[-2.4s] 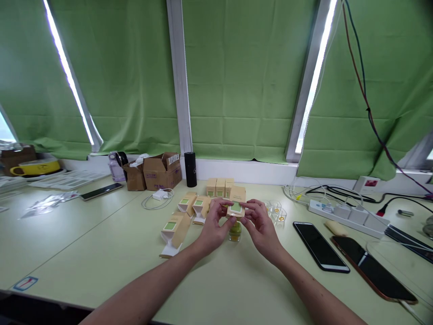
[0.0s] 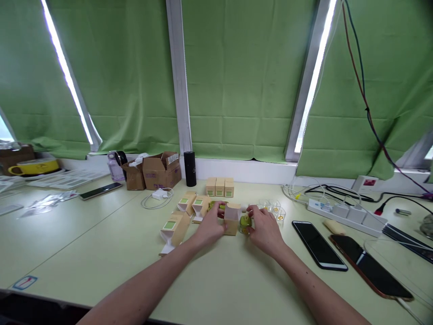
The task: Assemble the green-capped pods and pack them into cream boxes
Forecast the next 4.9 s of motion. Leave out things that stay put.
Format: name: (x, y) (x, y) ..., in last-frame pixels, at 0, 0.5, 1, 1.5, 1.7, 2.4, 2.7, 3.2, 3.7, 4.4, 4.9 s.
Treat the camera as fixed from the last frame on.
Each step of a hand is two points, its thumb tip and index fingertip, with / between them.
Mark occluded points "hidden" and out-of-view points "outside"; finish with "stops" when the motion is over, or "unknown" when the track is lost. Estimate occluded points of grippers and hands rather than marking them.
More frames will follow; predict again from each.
cream box with green label: (231, 221) (231, 222) (231, 226) (233, 230) (234, 231) stops
clear pod with green cap: (246, 224) (245, 224) (246, 223) (253, 203) (249, 204) (240, 214) (238, 220) (236, 224) stops
left hand: (227, 227)/(226, 206) (224, 217)/(230, 215) (226, 211)/(229, 207) (223, 218)/(230, 207) (223, 220)/(231, 207) (221, 225)/(233, 208) (221, 225)/(232, 208) (221, 225)/(233, 208) (221, 226)/(233, 208) (223, 221)/(233, 208) (224, 222)/(233, 208)
right hand: (253, 229)/(248, 214) (253, 229)/(248, 214) (253, 229)/(247, 214) (255, 207)/(263, 195) (253, 209)/(261, 197) (245, 219)/(246, 207) (244, 226)/(241, 213) (243, 223)/(238, 223) (240, 223)/(236, 227) (253, 210)/(249, 211) (249, 214)/(248, 211)

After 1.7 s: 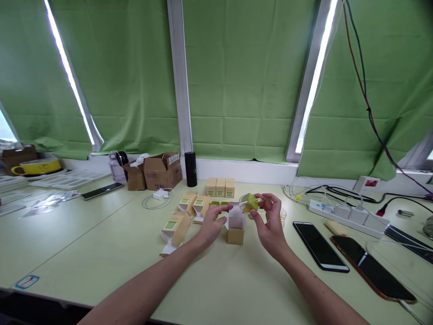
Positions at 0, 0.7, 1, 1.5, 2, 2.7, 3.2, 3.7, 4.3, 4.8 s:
clear pod with green cap: (250, 204) (241, 214) (239, 220) (237, 225) stops
left hand: (224, 220)/(232, 207) (222, 225)/(234, 209) (222, 225)/(233, 209) (222, 225)/(234, 209) (222, 226)/(234, 209) (224, 221)/(234, 209) (225, 222)/(234, 209) (233, 221)/(234, 210) stops
right hand: (254, 209)/(262, 198) (247, 219)/(248, 207) (245, 226)/(242, 213) (244, 223)/(239, 223) (241, 223)/(237, 227) (254, 211)/(250, 211) (250, 215)/(249, 212) (250, 219)/(249, 212) (251, 222)/(249, 212) (243, 218)/(247, 213)

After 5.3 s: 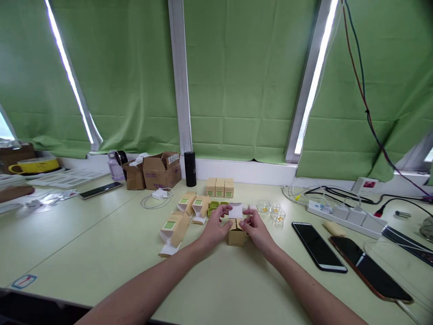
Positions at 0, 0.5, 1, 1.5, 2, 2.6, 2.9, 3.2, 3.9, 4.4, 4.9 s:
left hand: (231, 223)/(231, 210) (232, 223)/(229, 209) (232, 223)/(231, 213) (233, 223)/(233, 220) (224, 222)/(230, 217) (230, 228)/(233, 228) (229, 229)/(232, 230) (228, 231)/(231, 233) (226, 223)/(232, 221) (220, 221)/(227, 220) (222, 223)/(228, 227)
right hand: (240, 221)/(244, 215) (240, 222)/(243, 216) (239, 222)/(243, 216) (245, 221)/(244, 215) (246, 226)/(245, 225) (246, 229)/(244, 229) (247, 229)/(244, 229) (247, 230)/(244, 231) (249, 235)/(244, 228) (252, 224)/(250, 217) (254, 223)/(250, 216)

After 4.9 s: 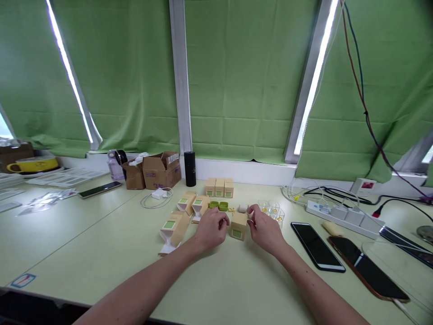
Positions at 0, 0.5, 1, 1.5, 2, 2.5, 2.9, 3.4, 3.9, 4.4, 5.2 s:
cream box with green label: (238, 227) (239, 225) (242, 228) (245, 189) (239, 185) stops
left hand: (222, 222)/(227, 227) (232, 225)/(236, 213) (237, 228)/(249, 221) (241, 191)/(251, 180) (242, 196)/(247, 188) (247, 202)/(248, 196) (249, 200)/(246, 191) (251, 193)/(247, 189) (253, 195)/(247, 186) (224, 184)/(226, 181) (203, 215)/(209, 218)
right hand: (253, 222)/(250, 216) (255, 232)/(253, 230) (254, 231)/(252, 230) (254, 230)/(252, 230) (253, 230)/(252, 230) (253, 230)/(252, 230) (253, 230)/(252, 229) (253, 230)/(252, 229) (253, 230)/(251, 229) (253, 231)/(251, 231) (240, 231)/(238, 221)

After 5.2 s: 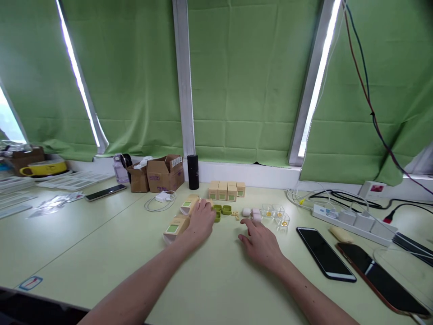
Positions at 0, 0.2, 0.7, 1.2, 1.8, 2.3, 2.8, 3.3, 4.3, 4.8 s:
green square cap: (216, 217) (217, 218) (235, 220) (241, 219) (239, 215) (243, 218) (240, 220) (229, 209) stops
left hand: (207, 219)/(213, 222) (207, 220)/(214, 224) (224, 227)/(231, 230) (232, 225)/(239, 214) (233, 216)/(234, 215) (235, 218)/(236, 223) (236, 228)/(245, 212) (229, 218)/(234, 203) (231, 216)/(228, 201) (231, 216)/(228, 201)
right hand: (244, 236)/(242, 226) (244, 236)/(241, 226) (245, 234)/(240, 216) (245, 227)/(248, 212) (241, 231)/(245, 211) (243, 226)/(246, 214) (241, 228)/(243, 216) (247, 226)/(242, 220) (245, 228)/(235, 224) (249, 217)/(248, 217)

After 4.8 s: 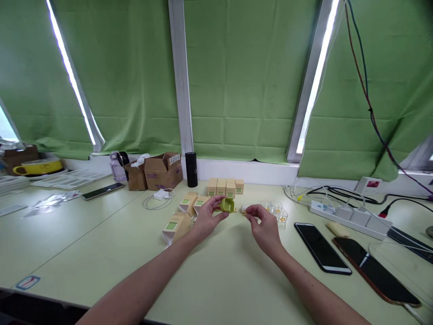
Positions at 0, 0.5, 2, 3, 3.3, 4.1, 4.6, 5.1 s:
green square cap: (227, 205) (230, 208) (236, 217) (236, 219) (235, 219) (237, 214) (238, 216) (238, 218)
small gold ring pin: (243, 214) (247, 208) hidden hidden hidden (231, 212) (233, 215) (233, 216)
left hand: (230, 213)/(226, 198) (233, 216)/(229, 201) (238, 229)/(237, 209) (241, 232)/(240, 212) (239, 232)/(240, 212) (237, 223)/(236, 203) (234, 215)/(233, 218) (235, 216)/(232, 218)
right hand: (248, 213)/(247, 213) (251, 206)/(249, 208) (247, 217)/(241, 216) (244, 219)/(240, 224) (244, 220)/(239, 221) (245, 222)/(238, 206) (245, 224)/(239, 210) (243, 224)/(238, 212)

